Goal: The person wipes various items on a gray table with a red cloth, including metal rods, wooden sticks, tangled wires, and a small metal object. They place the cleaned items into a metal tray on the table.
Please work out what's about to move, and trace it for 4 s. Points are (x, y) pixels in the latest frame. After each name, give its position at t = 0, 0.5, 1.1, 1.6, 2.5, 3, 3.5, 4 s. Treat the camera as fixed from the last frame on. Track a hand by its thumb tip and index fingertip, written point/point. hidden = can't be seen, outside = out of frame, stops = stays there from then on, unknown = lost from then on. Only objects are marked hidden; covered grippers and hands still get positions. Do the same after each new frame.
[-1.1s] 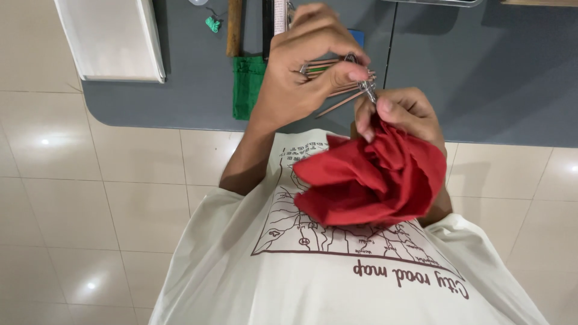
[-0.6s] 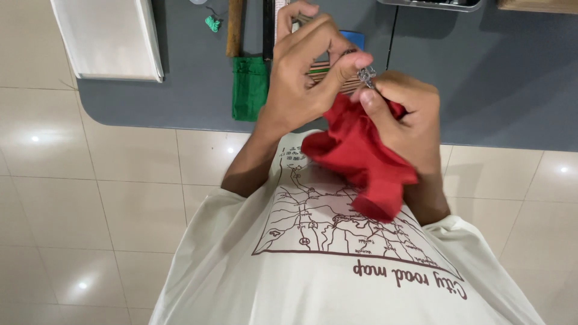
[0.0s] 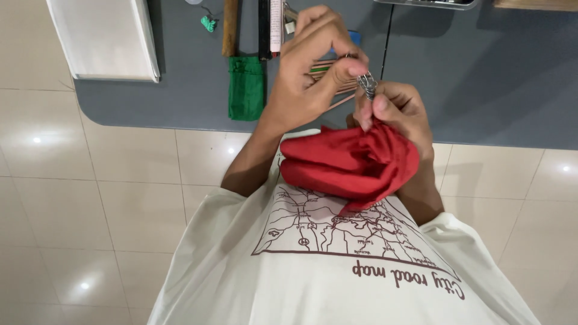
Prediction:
red cloth: (352, 164) (365, 119) (414, 126) (439, 103) (382, 98) (341, 129) (342, 130) (345, 139)
small silver metal keychain: (366, 83) (358, 65) outside hidden hidden hidden hidden hidden
small teal-green keychain: (209, 23) (209, 23) (209, 23) (209, 23) (209, 23) (209, 23) (209, 23) (237, 18)
left hand: (366, 71)/(353, 64) (365, 32)/(338, 57) outside outside (363, 89)/(366, 89) (340, 100)/(349, 99) (233, 47)/(229, 46) (240, 23)/(238, 18)
right hand: (385, 98)/(369, 120) (355, 84)/(365, 78) (407, 92)/(407, 76) (432, 74)/(429, 62) (403, 53)/(399, 41) (326, 115)/(334, 78) (338, 98)/(340, 97) (346, 101)/(346, 115)

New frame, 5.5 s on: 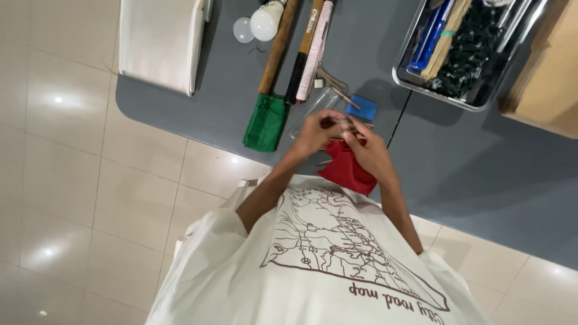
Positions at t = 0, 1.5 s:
red cloth: (348, 168) (370, 161)
small teal-green keychain: (344, 124) (403, 123)
right hand: (346, 134)/(346, 119) (374, 132)/(380, 127)

